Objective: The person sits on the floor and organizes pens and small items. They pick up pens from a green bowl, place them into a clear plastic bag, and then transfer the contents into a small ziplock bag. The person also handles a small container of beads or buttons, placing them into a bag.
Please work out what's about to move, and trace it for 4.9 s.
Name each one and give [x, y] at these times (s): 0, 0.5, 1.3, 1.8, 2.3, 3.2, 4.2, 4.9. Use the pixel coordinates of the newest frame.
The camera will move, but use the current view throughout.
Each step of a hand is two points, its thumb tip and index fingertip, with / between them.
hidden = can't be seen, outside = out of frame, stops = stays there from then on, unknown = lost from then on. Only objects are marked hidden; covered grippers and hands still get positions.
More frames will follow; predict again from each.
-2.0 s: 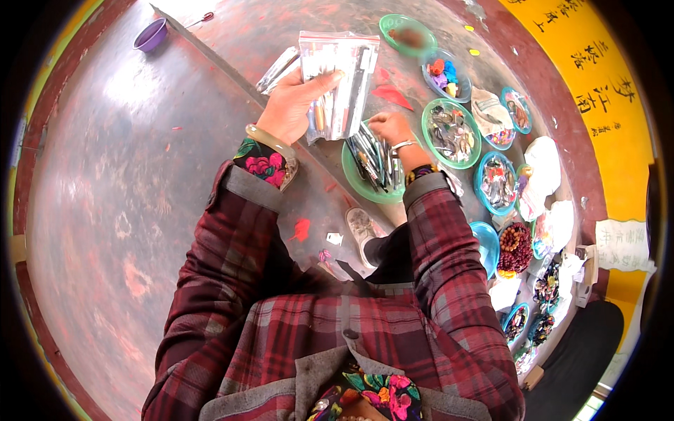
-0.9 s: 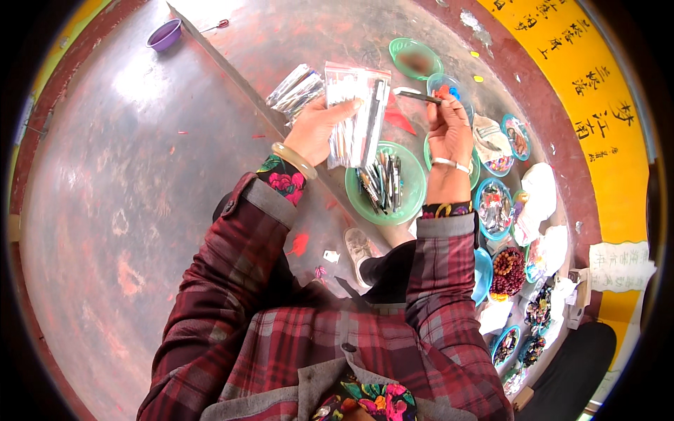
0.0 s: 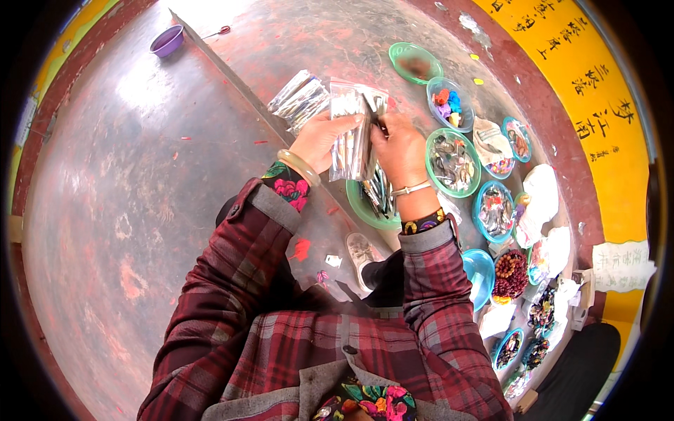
clear ziplock bag of pens: [353, 128] [377, 148] [374, 149] [370, 143] [369, 142] [344, 113] [338, 112] [367, 139]
black and silver pen: [374, 115] [466, 116] [417, 118] [400, 124] hidden hidden hidden hidden
blue pen: hidden hidden hidden hidden hidden hidden [375, 153] [404, 109]
left hand: [357, 117]/[363, 113] [377, 151]/[382, 142] [376, 144]/[384, 136] [371, 139]/[380, 131] [370, 137]/[378, 128] [342, 100]/[346, 90] [338, 100]/[343, 88] [364, 128]/[369, 120]
right hand: [379, 126]/[385, 121] [469, 115]/[503, 102] [420, 116]/[441, 90] [417, 110]/[420, 98] [410, 114]/[404, 110] [368, 163]/[370, 157] [393, 127]/[391, 127] [440, 115]/[443, 112]

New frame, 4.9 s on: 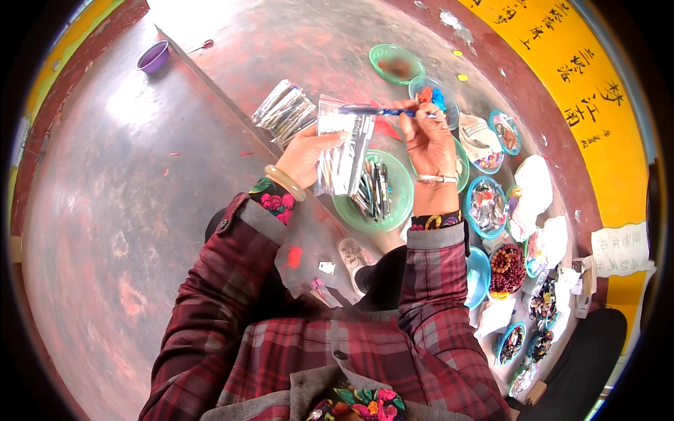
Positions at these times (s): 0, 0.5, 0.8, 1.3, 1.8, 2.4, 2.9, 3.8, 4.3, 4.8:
clear ziplock bag of pens: [344, 145] [331, 138] [338, 143] [355, 165] [356, 171] [358, 172] [356, 164] [355, 163] [351, 161] [347, 130]
blue pen: [379, 112] [343, 121] [391, 110] [427, 112] [416, 116] [410, 117] [370, 136] [361, 153] hidden hidden
left hand: [340, 134]/[346, 126] [333, 125]/[336, 118] [344, 136]/[349, 126] [359, 161]/[365, 152] [360, 159]/[369, 158] [355, 151]/[364, 156] [352, 138]/[364, 146] [353, 144]/[363, 148] [349, 135]/[361, 142] [317, 105]/[338, 103]
right hand: [416, 115]/[419, 112] [364, 142]/[361, 131] [383, 125]/[384, 107] [433, 109]/[461, 96] [420, 111]/[446, 91] [413, 113]/[437, 88] [384, 121]/[391, 100] [389, 123]/[387, 113] [380, 122]/[372, 120] [367, 148]/[352, 128]

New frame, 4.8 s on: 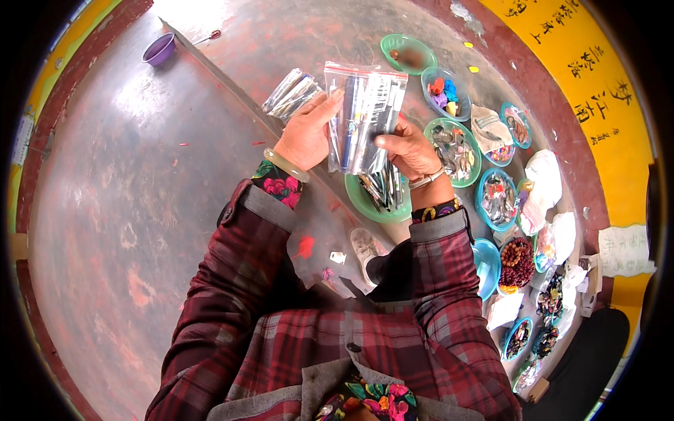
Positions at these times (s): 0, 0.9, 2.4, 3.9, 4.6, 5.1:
clear ziplock bag of pens: [363, 118] [354, 115] [373, 150] [367, 146] [345, 117] [339, 115]
slim black pen: hidden hidden [464, 99] [373, 135] hidden hidden
left hand: [333, 92]/[354, 90] [349, 116]/[355, 95] [373, 154]/[383, 134] [367, 123]/[381, 122] [331, 92]/[345, 89] [327, 87]/[341, 86]
right hand: [384, 136]/[368, 116] [391, 128]/[380, 119] [501, 94]/[509, 79] [390, 100]/[387, 100] [409, 99]/[408, 92] [366, 175]/[371, 174]

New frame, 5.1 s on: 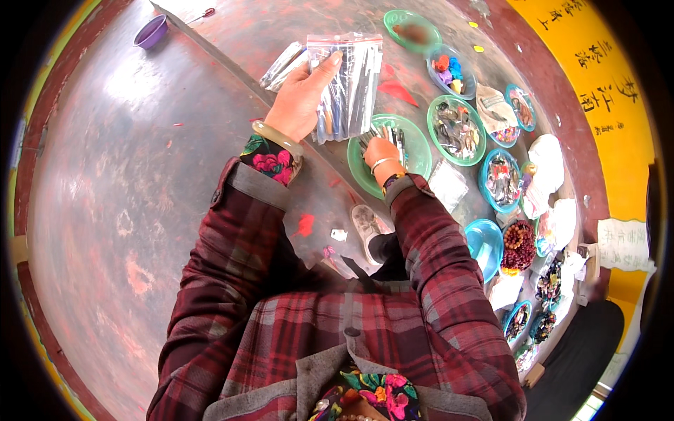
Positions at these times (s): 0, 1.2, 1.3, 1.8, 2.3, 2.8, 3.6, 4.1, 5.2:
clear ziplock bag of pens: [344, 86] [375, 110] [375, 116] [385, 150] [381, 147] [378, 150] [380, 149] [379, 141] [384, 136]
white pen with yellow grip: hidden [385, 69] [391, 75] [414, 103] [442, 90] [430, 94] stops
left hand: [333, 56]/[347, 56] [361, 87]/[377, 85] [366, 95]/[381, 93] [391, 137]/[400, 135] [386, 119]/[396, 122] [387, 125]/[398, 126] [386, 115]/[399, 118] [384, 114]/[392, 119] [389, 110]/[401, 113]
right hand: [368, 151]/[373, 150] [405, 101]/[396, 90] [408, 98]/[396, 90] [423, 91]/[417, 89] [487, 78]/[477, 72] [461, 76]/[451, 70] [461, 75]/[453, 70] [462, 75]/[453, 70] [455, 78]/[445, 70]

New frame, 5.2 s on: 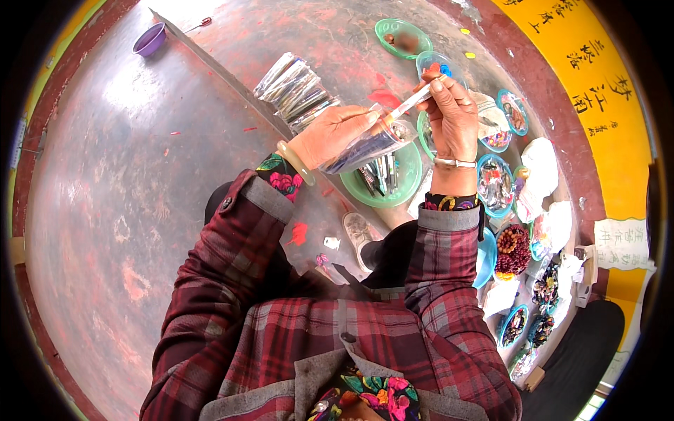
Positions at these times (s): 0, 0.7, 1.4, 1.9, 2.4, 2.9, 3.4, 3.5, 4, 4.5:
clear ziplock bag of pens: [369, 143] [364, 124] [360, 121] [356, 126] [353, 113] [362, 101] [345, 92] stops
white pen with yellow grip: [413, 100] [380, 108] [368, 109] hidden hidden hidden hidden hidden hidden hidden
left hand: [372, 117]/[385, 120] [370, 110]/[379, 111] [363, 103]/[373, 101] [358, 99]/[371, 100] [324, 72]/[347, 73] [339, 88]/[359, 71] [350, 108]/[358, 84] [344, 103]/[350, 81] stops
right hand: [436, 83]/[427, 75] [399, 89]/[398, 88] [383, 92]/[386, 86] [374, 91]/[370, 95] [399, 90]/[400, 68] [365, 121]/[362, 99] [391, 98]/[380, 100] [386, 105]/[380, 108] [369, 156]/[372, 150] [408, 103]/[408, 102]

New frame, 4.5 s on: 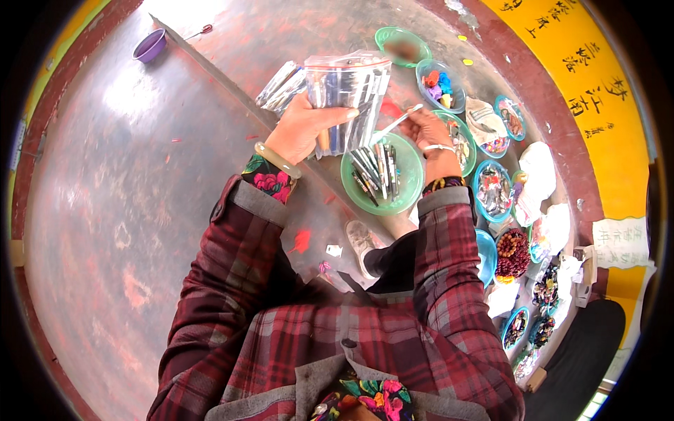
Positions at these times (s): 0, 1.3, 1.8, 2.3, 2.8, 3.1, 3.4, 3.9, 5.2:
clear ziplock bag of pens: [348, 103] [313, 298] [366, 293] [381, 314] [356, 325] [335, 321] [304, 307] [263, 286] [249, 274]
mint green pen: [396, 123] [434, 272] [491, 289] [470, 351] [387, 359] [348, 346] hidden hidden hidden
left hand: [351, 114]/[358, 92] [310, 315]/[319, 293] [356, 316]/[360, 289] [371, 343]/[375, 306] [348, 349]/[359, 315] [330, 347]/[339, 313] [305, 337]/[310, 295] [267, 316]/[264, 276] [249, 294]/[240, 252]
right hand: [410, 112]/[410, 111] [441, 276]/[474, 222] [526, 286]/[552, 250] [482, 348]/[526, 330] [398, 356]/[403, 355] [365, 343]/[365, 342] [324, 317]/[321, 312] [323, 303]/[307, 274] [384, 179]/[389, 181]

